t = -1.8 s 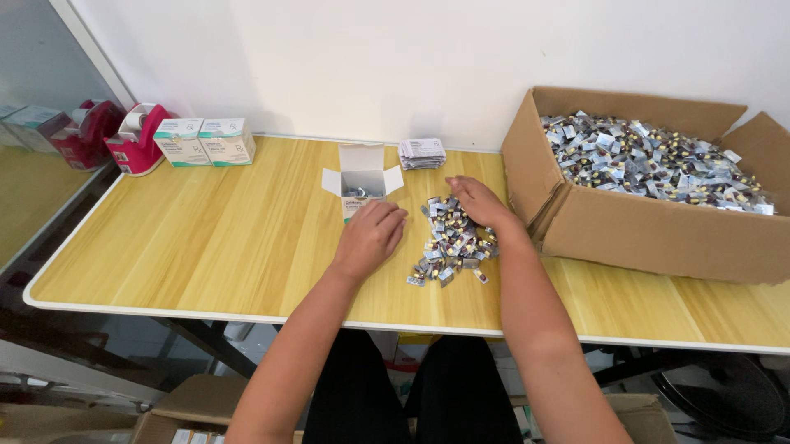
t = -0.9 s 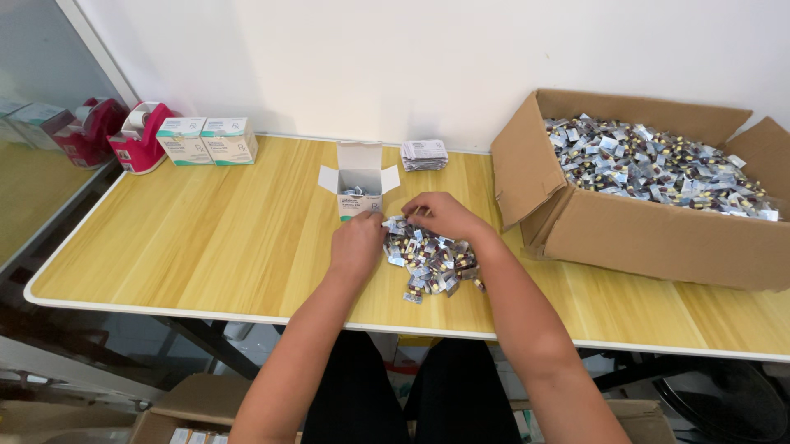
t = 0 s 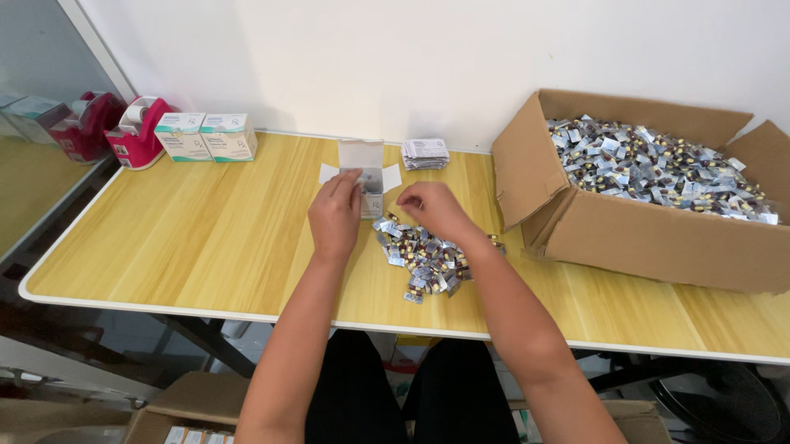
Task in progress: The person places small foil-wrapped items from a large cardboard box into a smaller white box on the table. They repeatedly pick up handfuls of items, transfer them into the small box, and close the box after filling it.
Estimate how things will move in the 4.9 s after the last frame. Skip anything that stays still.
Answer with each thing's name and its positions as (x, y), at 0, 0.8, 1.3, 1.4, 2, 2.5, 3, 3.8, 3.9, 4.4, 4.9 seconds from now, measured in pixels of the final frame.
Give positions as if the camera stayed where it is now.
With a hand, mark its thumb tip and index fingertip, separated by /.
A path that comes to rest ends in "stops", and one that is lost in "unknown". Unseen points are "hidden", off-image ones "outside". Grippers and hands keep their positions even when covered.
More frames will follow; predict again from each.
left hand: (357, 185)/(358, 171) (351, 196)/(354, 184) (374, 214)/(377, 208) (379, 218)/(380, 215) (395, 223)/(396, 220) (359, 211)/(358, 208) (359, 234)/(363, 231) (382, 240)/(384, 238) (380, 233)/(383, 230) (376, 211)/(373, 206) (375, 228)/(377, 224)
right hand: (403, 208)/(400, 202) (399, 189)/(398, 184) (424, 217)/(419, 214) (426, 218)/(421, 214) (401, 180)/(399, 169) (410, 230)/(407, 221) (394, 186)/(396, 184) (384, 186)/(379, 172) (389, 193)/(388, 185) (405, 222)/(400, 219) (394, 220)/(390, 215)

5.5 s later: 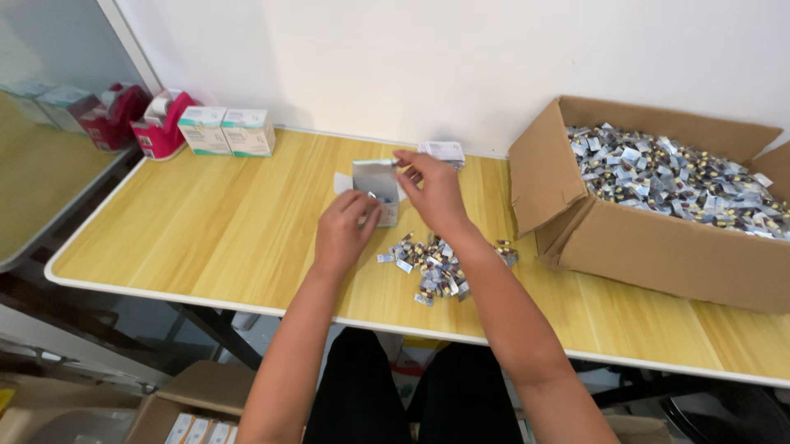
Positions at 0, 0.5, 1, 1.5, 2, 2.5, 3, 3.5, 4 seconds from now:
left hand: (377, 207)/(373, 205) (389, 261)/(384, 253) (383, 211)/(381, 203) (392, 250)/(390, 243) (368, 198)/(368, 187) (389, 247)/(385, 243) (376, 200)/(369, 198) (394, 220)/(387, 219) (404, 277)/(406, 263)
right hand: (396, 174)/(395, 155) (413, 233)/(411, 231) (393, 190)/(393, 175) (411, 245)/(412, 238) (396, 191)/(395, 184) (409, 238)/(408, 231) (404, 216)/(402, 212) (409, 215)/(407, 211) (425, 231)/(428, 219)

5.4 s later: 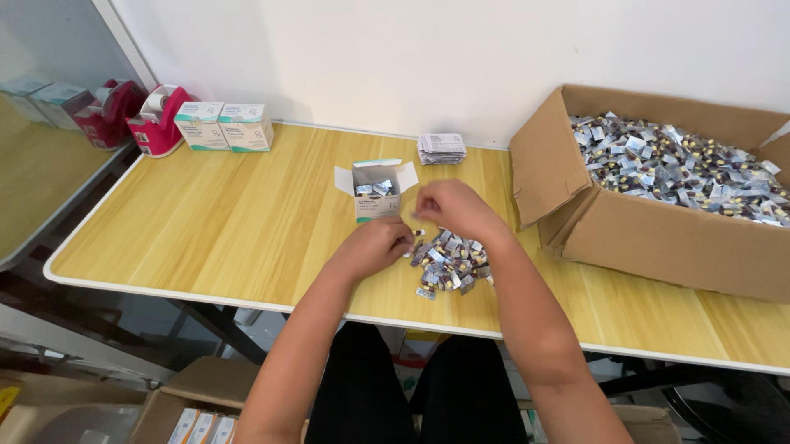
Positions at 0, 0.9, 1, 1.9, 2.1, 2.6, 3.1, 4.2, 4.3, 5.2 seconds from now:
left hand: (411, 247)/(408, 243) (387, 196)/(384, 194) (409, 219)/(404, 217) (389, 202)/(380, 196) (377, 200)/(370, 182) (418, 253)/(416, 243) (414, 255)/(412, 248) (416, 233)/(418, 222) (419, 238)/(416, 236) (412, 221)/(410, 211)
right hand: (417, 217)/(425, 211) (413, 205)/(416, 201) (408, 175)/(413, 168) (432, 214)/(436, 207) (398, 185)/(402, 180) (451, 232)/(452, 218) (407, 194)/(414, 179) (432, 246)/(436, 237) (434, 237)/(432, 234) (449, 231)/(443, 217)

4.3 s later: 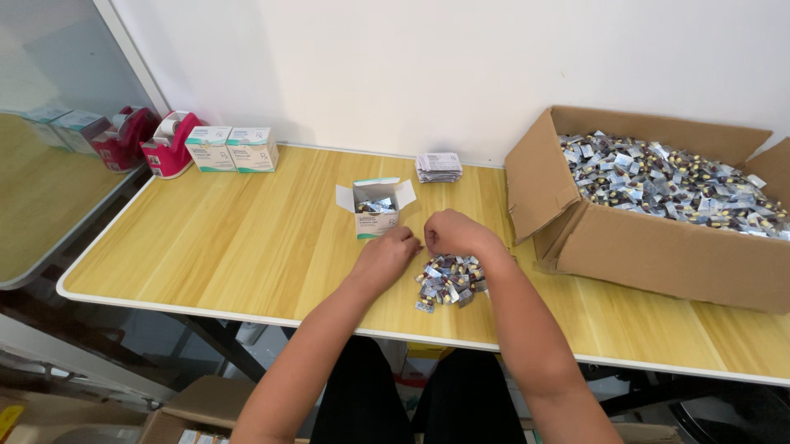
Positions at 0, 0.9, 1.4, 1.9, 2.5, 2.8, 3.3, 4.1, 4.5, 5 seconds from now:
left hand: (418, 251)/(415, 248) (411, 234)/(408, 224) (417, 252)/(413, 240) (392, 217)/(390, 212) (417, 245)/(414, 238) (424, 257)/(418, 245) (383, 223)/(392, 214) (429, 258)/(432, 249) (431, 253)/(432, 241) (423, 251)/(431, 243)
right hand: (433, 250)/(431, 246) (448, 244)/(441, 230) (419, 212)/(423, 207) (433, 231)/(432, 222) (433, 225)/(434, 220) (394, 203)/(392, 195) (474, 251)/(473, 238) (398, 198)/(398, 190) (454, 224)/(453, 218) (474, 255)/(475, 243)

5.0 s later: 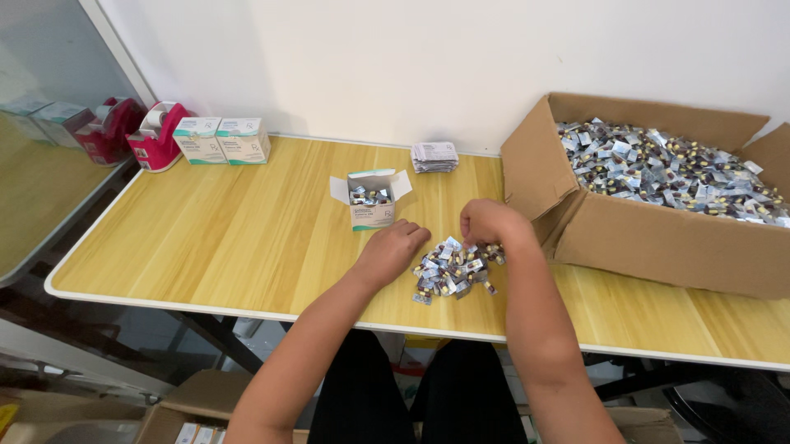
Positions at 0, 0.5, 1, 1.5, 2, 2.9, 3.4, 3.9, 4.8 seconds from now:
left hand: (418, 246)/(426, 238) (362, 202)/(365, 190) (429, 266)/(437, 252) (425, 266)/(426, 260) (425, 265)/(423, 257) (372, 197)/(365, 192) (420, 263)/(416, 253) (405, 239)/(401, 233) (408, 275)/(407, 264)
right hand: (470, 249)/(471, 237) (408, 191)/(411, 184) (453, 246)/(457, 236) (440, 233)/(442, 228) (395, 192)/(392, 180) (416, 234)/(424, 228) (425, 233)/(425, 225) (413, 200)/(418, 195) (434, 253)/(432, 242)

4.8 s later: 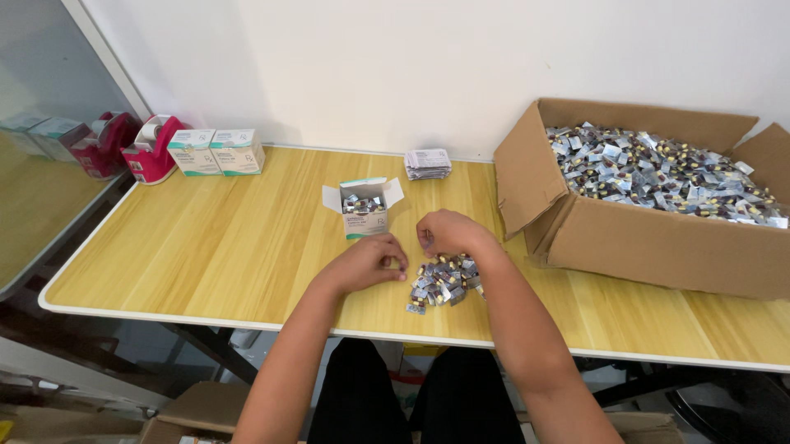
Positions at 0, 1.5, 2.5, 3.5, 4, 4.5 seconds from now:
small open white box: (364, 210) (364, 210) (364, 210) (367, 206) (395, 223) (402, 224)
left hand: (404, 281)/(403, 269) (426, 274)/(421, 262) (415, 282)/(407, 271) (371, 219)/(366, 207) (395, 243)/(400, 231) (405, 236)/(401, 214)
right hand: (431, 258)/(429, 247) (392, 197)/(392, 190) (389, 197)/(393, 189) (434, 221)/(436, 218) (406, 208)/(398, 194) (407, 201)/(408, 195)

